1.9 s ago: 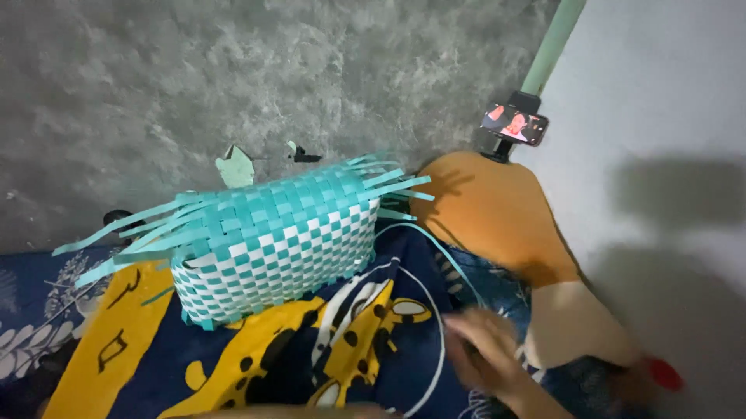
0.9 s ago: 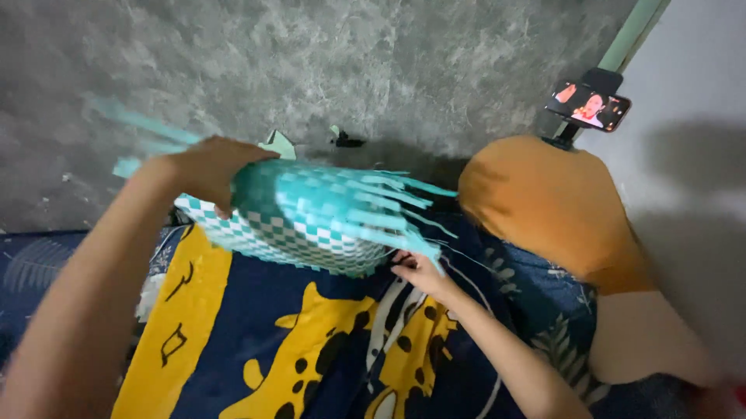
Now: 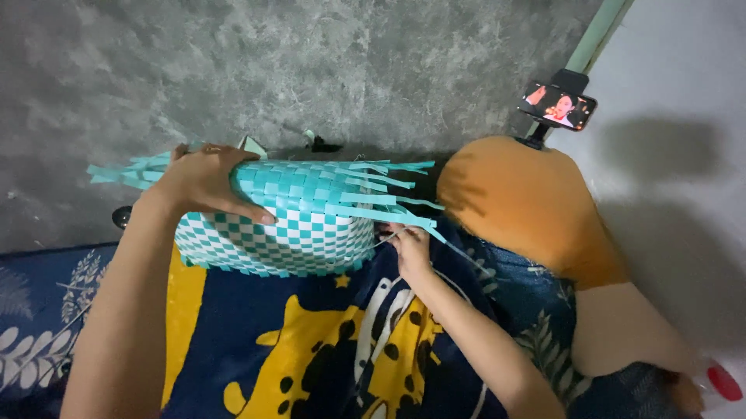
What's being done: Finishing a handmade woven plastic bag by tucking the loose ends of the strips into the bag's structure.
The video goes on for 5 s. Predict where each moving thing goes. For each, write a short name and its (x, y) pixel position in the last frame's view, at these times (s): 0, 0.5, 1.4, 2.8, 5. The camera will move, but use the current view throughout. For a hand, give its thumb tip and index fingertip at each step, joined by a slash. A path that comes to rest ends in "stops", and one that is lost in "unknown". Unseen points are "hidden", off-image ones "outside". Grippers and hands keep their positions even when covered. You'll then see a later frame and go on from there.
teal and white woven plastic bag: (280, 218) (277, 211) (287, 221) (305, 245) (309, 240)
loose teal plastic strip: hidden (566, 209) (468, 210) (490, 220) (457, 203)
left hand: (272, 221)/(252, 159) (277, 215)/(250, 152) (307, 225)/(272, 174) (342, 231)/(309, 176) (348, 254)/(320, 177)
right hand: (390, 223)/(394, 231) (488, 205)/(499, 222) (395, 195)/(400, 203) (413, 210)/(425, 219) (511, 154)/(461, 157)

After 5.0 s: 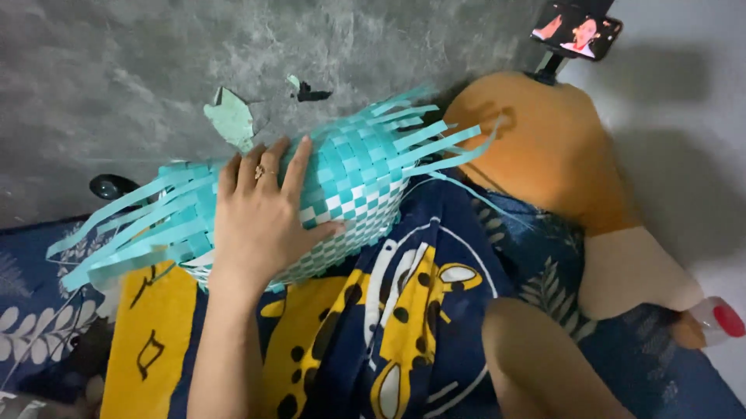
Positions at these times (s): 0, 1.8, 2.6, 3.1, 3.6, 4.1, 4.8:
loose teal plastic strip: (460, 159) (460, 159) (460, 159) (431, 190) (468, 156) (474, 164) (475, 167)
left hand: (346, 228)/(305, 141) (339, 221)/(307, 145) (347, 222)/(313, 145) (333, 219)/(308, 141) (341, 226)/(311, 148) (352, 230)/(318, 145) (345, 228)/(324, 143)
right hand: (537, 99)/(473, 104) (523, 110)/(481, 107) (513, 115)/(499, 87) (442, 201)/(439, 177) (375, 195)/(390, 195) (371, 206)/(375, 204) (396, 184)/(412, 194)

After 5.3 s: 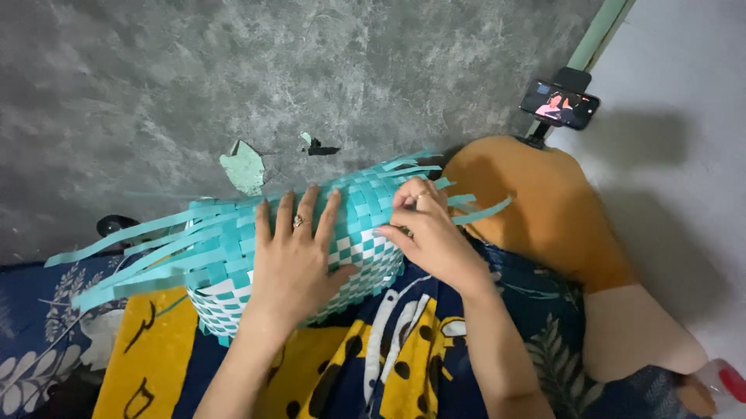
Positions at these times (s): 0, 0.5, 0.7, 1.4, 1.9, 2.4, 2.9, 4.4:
loose teal plastic strip: (466, 218) (463, 211) (463, 208) (471, 211) (475, 209) (450, 213) (434, 212) (448, 206)
right hand: (380, 227)/(407, 240) (397, 234)/(412, 239) (399, 230)/(412, 236) (400, 223)/(406, 232) (399, 226)/(404, 227) (358, 248)/(364, 241) (340, 271)/(355, 277) (391, 235)/(400, 249)

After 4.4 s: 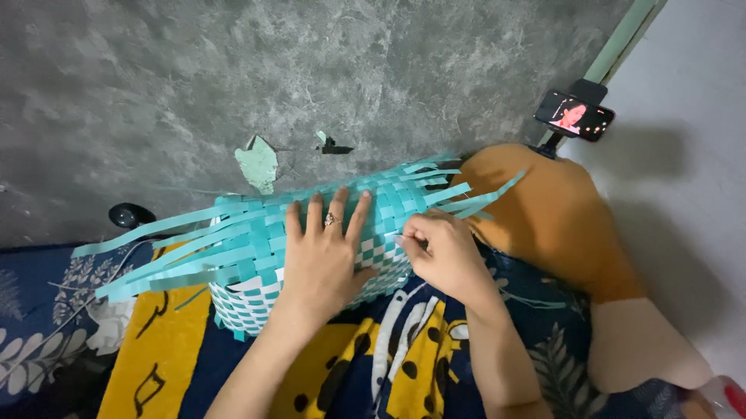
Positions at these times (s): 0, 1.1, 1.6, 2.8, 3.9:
left hand: (371, 270)/(367, 195) (369, 273)/(367, 196) (359, 269)/(366, 202) (357, 273)/(350, 192) (354, 274)/(353, 201)
right hand: (409, 236)/(418, 250) (390, 235)/(400, 242) (364, 257)/(387, 252) (379, 234)/(383, 238) (367, 244)/(377, 251)

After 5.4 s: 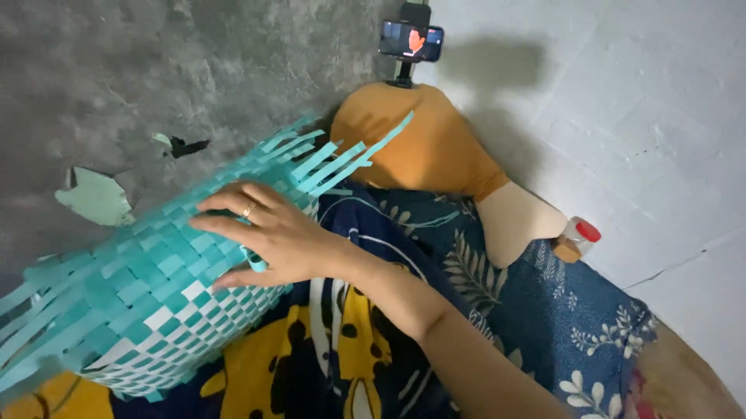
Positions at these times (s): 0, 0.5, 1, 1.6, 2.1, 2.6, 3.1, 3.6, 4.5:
teal and white woven plastic bag: (186, 277) (169, 296) (159, 303) (171, 283) (168, 287) (166, 287) (161, 291) (163, 293) (170, 275)
loose teal plastic strip: (340, 177) (340, 177) (340, 177) (340, 177) (326, 176) (325, 176) (320, 183) (292, 201) (303, 193)
right hand: (210, 290)/(190, 228) (196, 289)/(176, 232) (202, 301)/(159, 238) (217, 293)/(168, 236) (216, 298)/(180, 248) (221, 292)/(176, 247) (209, 298)/(158, 243) (203, 300)/(149, 236) (201, 264)/(245, 285)

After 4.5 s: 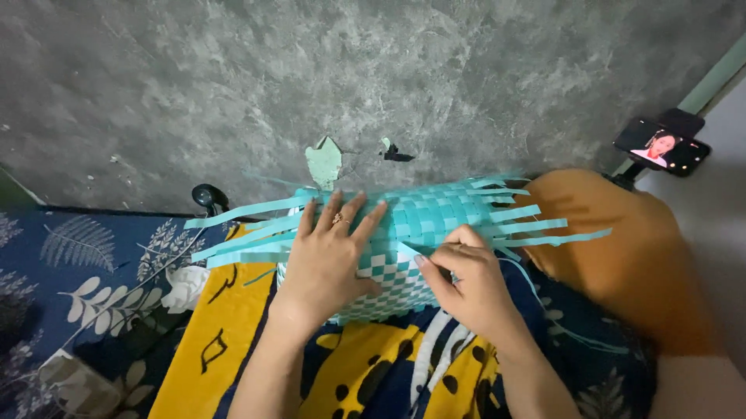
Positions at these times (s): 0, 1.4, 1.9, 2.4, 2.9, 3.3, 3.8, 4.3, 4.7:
teal and white woven plastic bag: (390, 250) (382, 259) (381, 263) (386, 259) (392, 251) (389, 255) (390, 254) (382, 256) (388, 259)
loose teal plastic strip: (504, 243) (506, 243) (508, 246) (514, 242) (519, 242) (514, 243) (512, 243) (510, 243) (519, 240)
right hand: (422, 256)/(441, 289) (424, 259)/(449, 290) (419, 264)/(443, 295) (419, 261)/(442, 282) (423, 262)/(448, 285) (420, 256)/(441, 288) (416, 264)/(440, 294) (413, 263)/(420, 280) (413, 267)/(418, 265)

